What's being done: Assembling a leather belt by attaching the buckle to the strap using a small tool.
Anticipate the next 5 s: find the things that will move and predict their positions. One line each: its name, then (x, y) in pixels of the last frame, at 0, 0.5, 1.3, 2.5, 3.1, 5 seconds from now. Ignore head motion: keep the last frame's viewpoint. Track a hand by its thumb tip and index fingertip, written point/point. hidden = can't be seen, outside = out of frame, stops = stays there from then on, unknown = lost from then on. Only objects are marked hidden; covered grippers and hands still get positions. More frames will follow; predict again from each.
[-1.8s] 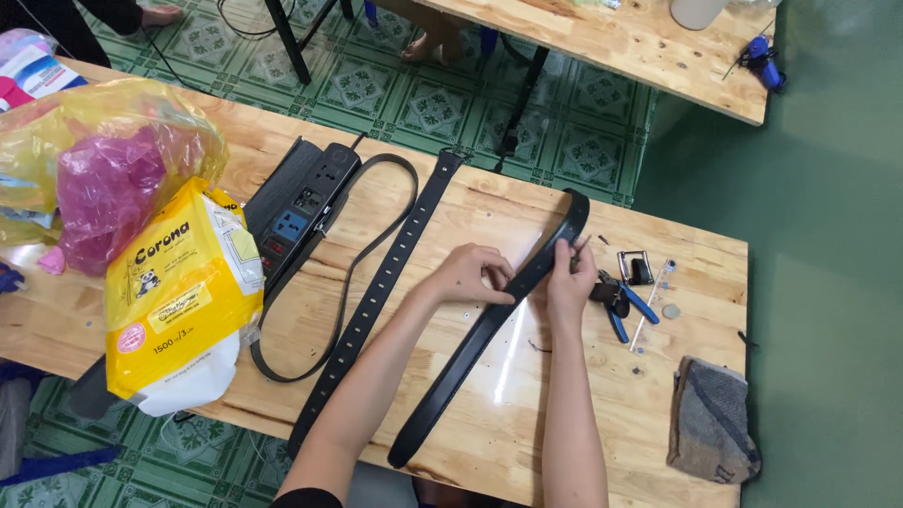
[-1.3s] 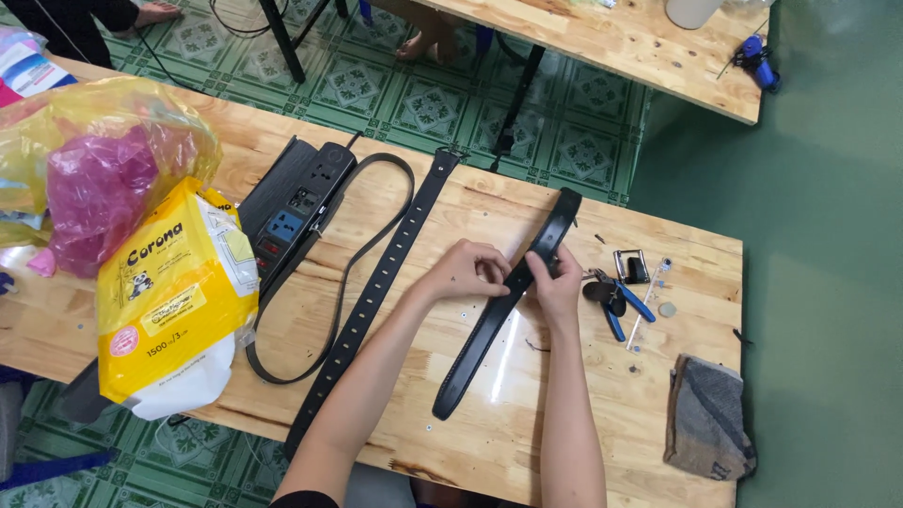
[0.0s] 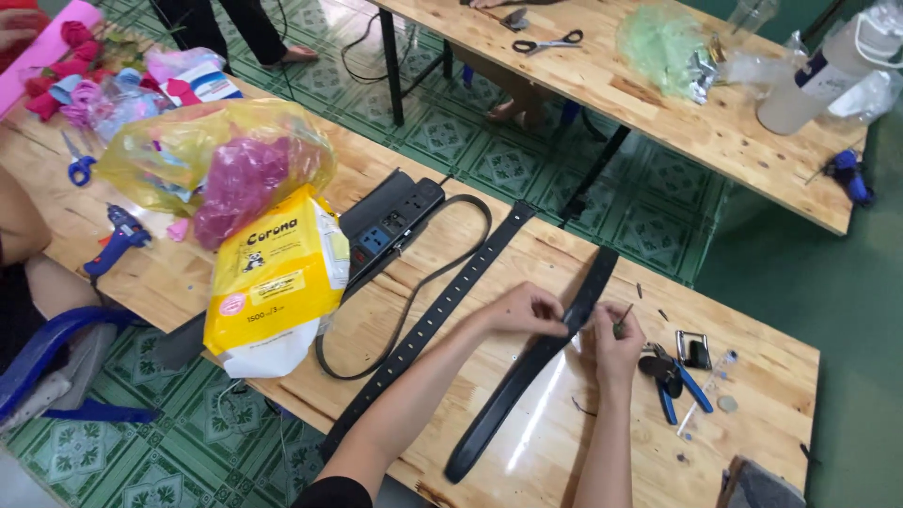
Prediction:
black leather belt strap: (538, 356) (540, 373) (527, 385) (560, 376) (560, 393) (565, 380)
small green-handled screwdriver: (621, 323) (612, 330) (612, 336) (608, 340) (626, 325) (597, 343)
left hand: (569, 334)/(567, 320) (563, 349)/(571, 327) (575, 339)/(574, 314) (580, 341)/(590, 316) (553, 404)/(548, 387) outside
right hand: (597, 310)/(598, 305) (586, 310)/(601, 321) (577, 333)/(609, 319) (570, 345)/(582, 337) (602, 309)/(612, 299) (576, 338)/(581, 324)

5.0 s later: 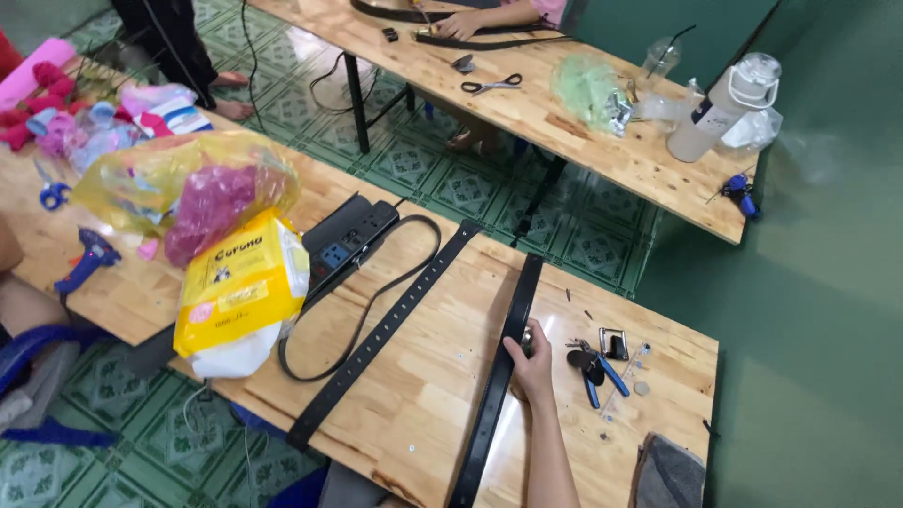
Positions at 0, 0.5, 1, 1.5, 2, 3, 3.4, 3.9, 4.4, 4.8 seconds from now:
black leather belt strap: (501, 374) (496, 399) (499, 398) (497, 394) (495, 400) (498, 392) (500, 390) (499, 389) (500, 385) (505, 385)
left hand: outside (455, 270)/(414, 228) (439, 259)/(388, 222) (430, 253)/(378, 221) (463, 257)/(403, 233) (488, 238)/(422, 212) (483, 236)/(418, 212) (481, 234)/(419, 211) (496, 273)/(485, 258) (503, 297)/(508, 287)

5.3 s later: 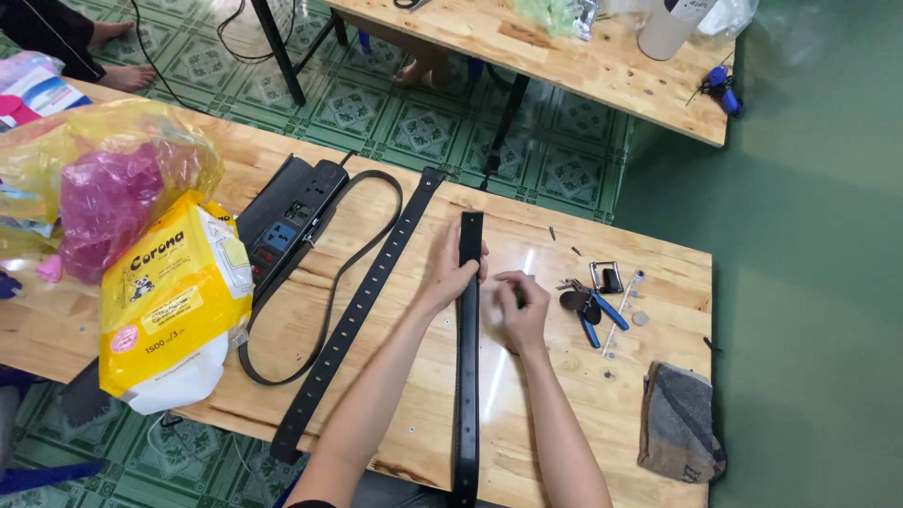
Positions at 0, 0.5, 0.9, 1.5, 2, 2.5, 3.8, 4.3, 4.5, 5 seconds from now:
black leather belt strap: (467, 353) (455, 364) (453, 364) (455, 360) (457, 361) (457, 361) (452, 364) (451, 364) (453, 361) (450, 368)
small green-handled screwdriver: (516, 292) (527, 269) (525, 270) (517, 274) (516, 281) (522, 288) (530, 279) (511, 274) (518, 276) (508, 277)
left hand: (478, 266)/(466, 207) (485, 255)/(498, 237) (486, 262)/(489, 233) (488, 252)/(489, 243) (489, 258)/(505, 249) (482, 262)/(504, 255) (490, 256)/(499, 262) stops
right hand: (501, 281)/(494, 281) (529, 272)/(521, 262) (523, 276)/(523, 261) (516, 273)/(515, 260) (507, 272)/(507, 255) (510, 277)/(509, 258) (525, 272)/(528, 257) (506, 276)/(503, 273) (514, 277)/(512, 272) (562, 323)/(582, 301)

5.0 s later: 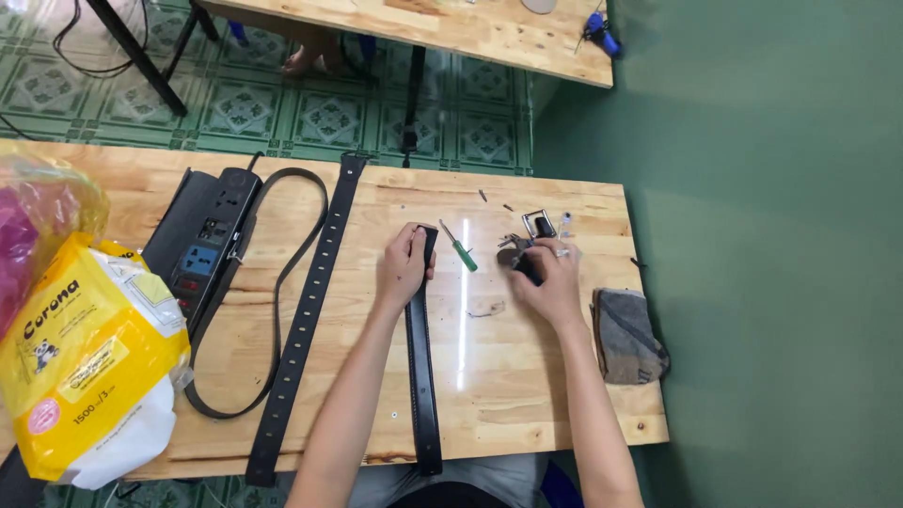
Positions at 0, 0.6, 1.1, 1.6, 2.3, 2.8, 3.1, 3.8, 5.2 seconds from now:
black leather belt strap: (419, 347) (418, 347) (400, 347) stops
blue-handled cutting pliers: (536, 262) (550, 244) (467, 265) (480, 278) (472, 263) (466, 267) (465, 266) (464, 269) (459, 273)
left hand: (420, 231)/(437, 234) (419, 231)/(436, 237) (432, 243)/(440, 255) (431, 250)/(434, 248) (426, 239)/(435, 227) (425, 238)/(431, 230) stops
right hand: (513, 277)/(525, 252) (540, 259)/(556, 231) (466, 268)/(458, 250) (467, 270)/(475, 250) (461, 259)/(462, 237) (453, 263)/(453, 245) (451, 263)/(452, 245) (454, 266)/(450, 249) (442, 269)/(440, 254)

